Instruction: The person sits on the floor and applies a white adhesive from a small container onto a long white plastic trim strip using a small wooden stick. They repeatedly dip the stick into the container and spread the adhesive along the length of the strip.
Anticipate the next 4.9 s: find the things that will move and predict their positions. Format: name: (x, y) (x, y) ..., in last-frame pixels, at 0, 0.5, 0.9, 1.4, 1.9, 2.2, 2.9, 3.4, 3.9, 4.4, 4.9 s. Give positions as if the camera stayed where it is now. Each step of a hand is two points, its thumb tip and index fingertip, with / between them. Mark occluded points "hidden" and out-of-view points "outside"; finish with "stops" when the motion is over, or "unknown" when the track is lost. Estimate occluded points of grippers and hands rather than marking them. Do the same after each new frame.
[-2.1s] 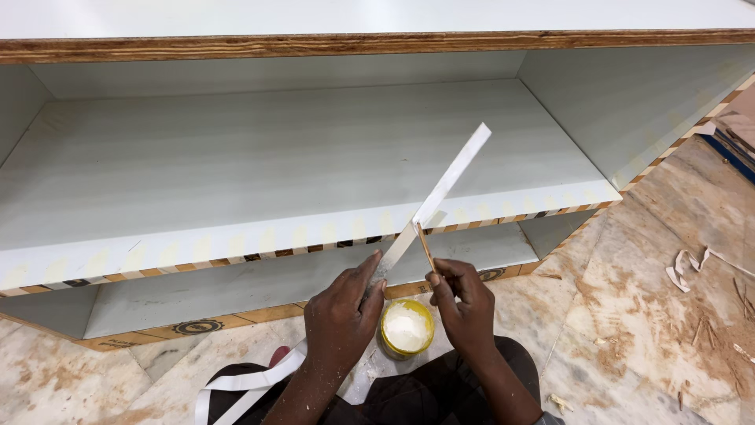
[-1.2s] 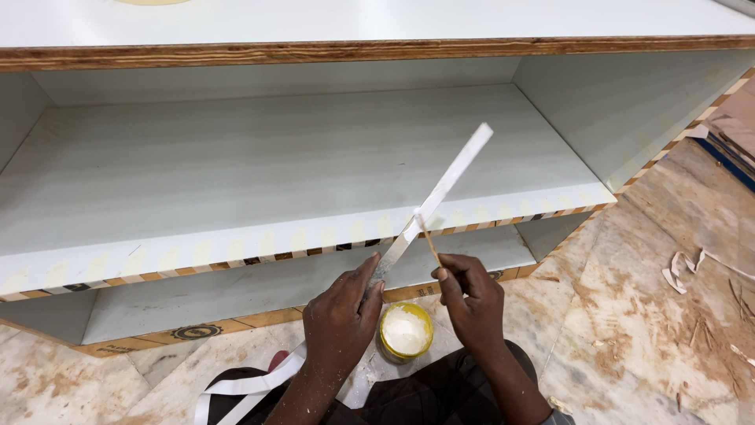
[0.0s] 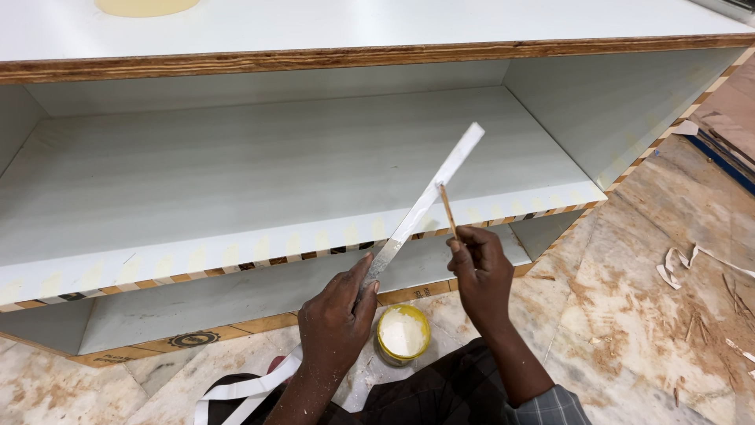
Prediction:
long white plastic trim strip: (393, 244) (395, 243) (396, 245) (394, 245) (390, 245) (390, 243) (406, 273) (406, 305) (375, 308) (367, 313) (364, 308)
small wooden glue stick: (453, 227) (465, 235) (442, 249) (457, 237) (413, 276) (420, 265) (458, 276) (472, 270) (461, 301) (422, 330) (430, 326)
left hand: (375, 287)/(366, 255) (374, 287)/(364, 256) (377, 289)/(368, 259) (375, 287)/(366, 255) (375, 284)/(364, 254) (376, 283)/(364, 253) (411, 292)/(391, 244) (407, 334)/(386, 279) (373, 330)/(359, 304) (367, 332)/(356, 308) (362, 331)/(349, 307)
right hand: (454, 245)/(461, 232) (476, 259)/(479, 248) (452, 263)/(450, 251) (464, 255)/(466, 243) (423, 289)/(421, 276) (426, 278)/(429, 267) (450, 280)/(447, 271) (474, 268)/(460, 256) (458, 296)/(456, 291) (415, 331)/(413, 329) (423, 324)/(422, 322)

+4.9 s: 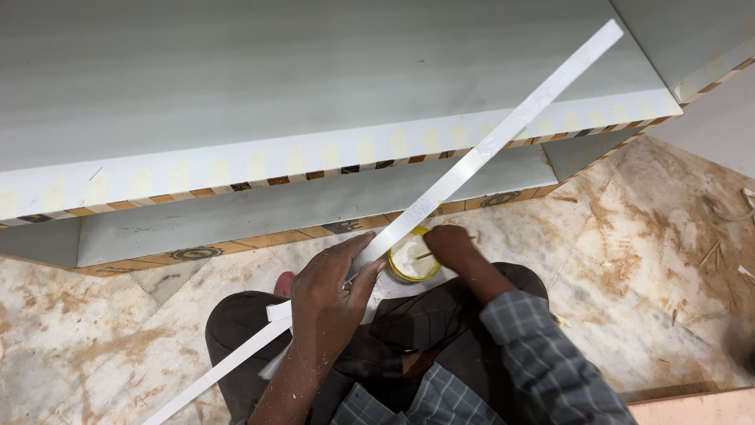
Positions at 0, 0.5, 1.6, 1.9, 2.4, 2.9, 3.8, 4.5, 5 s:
long white plastic trim strip: (385, 240) (385, 226) (388, 228) (387, 229) (394, 225) (401, 225) (387, 234) (384, 237) (391, 233)
small wooden glue stick: (442, 248) (472, 251) (476, 253) (479, 258) (485, 263) (488, 212) (449, 236) (435, 282) (475, 280)
left hand: (380, 266)/(366, 238) (376, 257)/(360, 230) (381, 258)/(365, 231) (383, 259)/(366, 232) (385, 257)/(370, 230) (389, 257)/(377, 226) stops
right hand: (436, 245)/(434, 242) (479, 258)/(479, 255) (476, 254)/(467, 252) (475, 250)/(465, 252) (487, 258)/(474, 256) (483, 230)/(492, 210) (441, 240)/(451, 229) (427, 268)/(432, 269) (475, 262)/(471, 258)

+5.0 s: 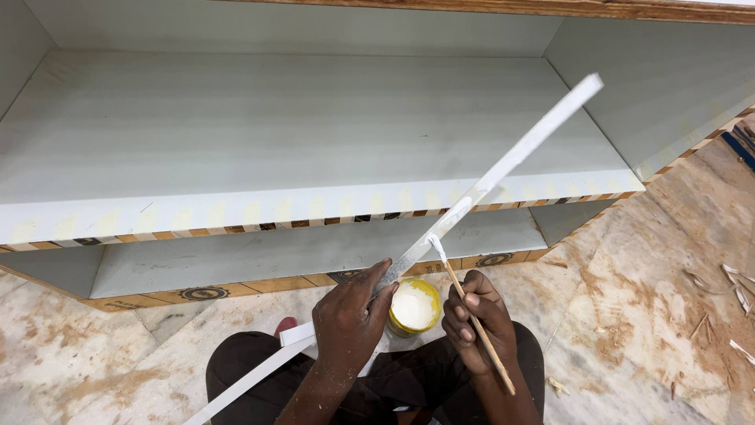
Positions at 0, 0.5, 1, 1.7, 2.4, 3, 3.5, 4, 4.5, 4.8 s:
long white plastic trim strip: (399, 268) (404, 268) (393, 274) (369, 287) (350, 314) stops
small wooden glue stick: (472, 314) (451, 293) (444, 286) (483, 283) (437, 282) (426, 286) (428, 303) (412, 294) (404, 332) (415, 292)
left hand: (395, 289)/(386, 261) (397, 294)/(388, 265) (396, 293)/(385, 265) (366, 308)/(356, 279) (346, 334)/(336, 313) (349, 334)/(338, 312) (349, 334)/(338, 312) (349, 334)/(338, 312) (351, 331)/(338, 307) (352, 329)/(341, 306)
right hand: (471, 297)/(468, 294) (448, 288)/(460, 282) (433, 287)/(446, 286) (480, 284)/(488, 268) (435, 288)/(438, 271) (421, 292)/(423, 276) (425, 308)/(426, 294) (411, 297)/(410, 284) (405, 338)/(407, 325) (414, 298)/(416, 285)

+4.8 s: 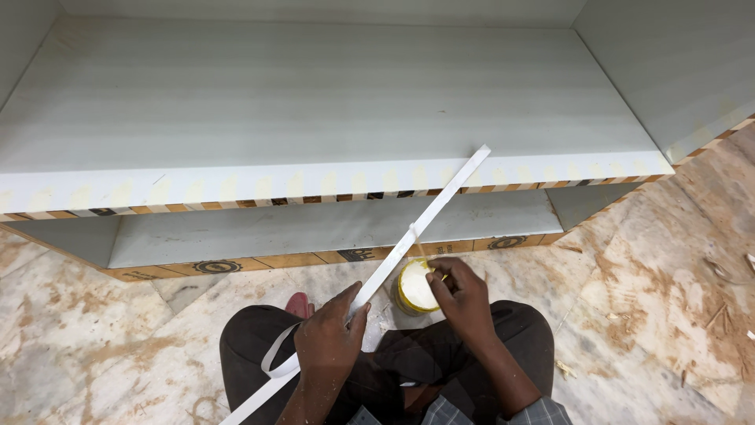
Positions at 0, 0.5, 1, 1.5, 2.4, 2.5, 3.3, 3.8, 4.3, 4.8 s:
long white plastic trim strip: (366, 292) (365, 292) (370, 291) (375, 282) (383, 274) (383, 274) (382, 270) (387, 271) (396, 255) (395, 245)
small wooden glue stick: (431, 272) (411, 296) (422, 284) (423, 278) (444, 294) (453, 276) (425, 300) (416, 284) (430, 298) (456, 269)
left hand: (366, 306)/(355, 283) (367, 306)/(356, 284) (374, 303)/(362, 279) (382, 289)/(369, 267) (389, 283)/(377, 260) (390, 283)/(377, 260) (393, 280)/(360, 234) (397, 280)/(353, 234) (414, 256)/(388, 220) (409, 245)/(387, 218)
right hand: (429, 278)/(431, 265) (409, 302)/(413, 293) (422, 293)/(427, 282) (421, 285)/(425, 276) (444, 298)/(446, 287) (452, 285)/(455, 275) (424, 303)/(426, 292) (423, 293)/(424, 279) (415, 279)/(422, 285) (445, 252)/(445, 258)

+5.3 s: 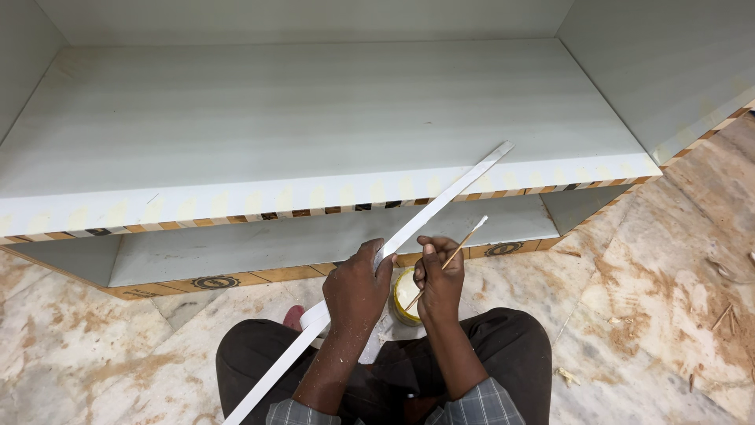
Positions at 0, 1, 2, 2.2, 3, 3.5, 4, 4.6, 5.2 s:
long white plastic trim strip: (381, 257) (384, 259) (393, 259) (390, 261) (335, 312) (333, 310) (360, 289) (370, 284) (375, 275)
small wooden glue stick: (446, 263) (434, 267) (429, 268) (429, 266) (423, 259) (426, 261) (437, 295) (442, 293) (432, 284)
left hand: (393, 258)/(379, 246) (396, 260)/(383, 245) (412, 262)/(389, 233) (407, 273)/(382, 236) unknown
right hand: (427, 246)/(433, 239) (415, 259)/(428, 231) (420, 248)/(419, 246) (423, 245)/(422, 245) (429, 234)/(417, 231) (429, 235)/(421, 232) (429, 273)/(428, 269) (435, 290)/(431, 285) (425, 288)/(425, 288)

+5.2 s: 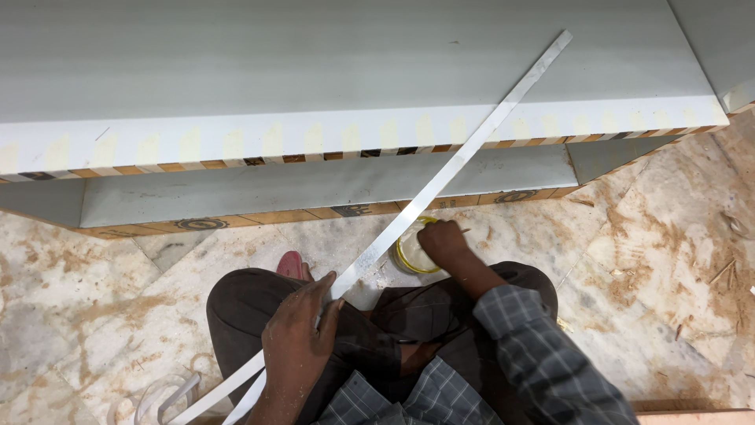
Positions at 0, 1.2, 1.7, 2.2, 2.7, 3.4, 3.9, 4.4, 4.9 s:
small wooden glue stick: (440, 238) (478, 243) (478, 245) (488, 234) (454, 216) (443, 235) (436, 256) (479, 202) (475, 196)
right hand: (431, 241)/(432, 241) (477, 248)/(474, 245) (476, 245)/(470, 243) (489, 234)/(477, 222) (454, 209)/(455, 191) (439, 236)/(444, 214) (433, 264)/(435, 243) (478, 205)/(475, 185) (473, 200)/(471, 180)

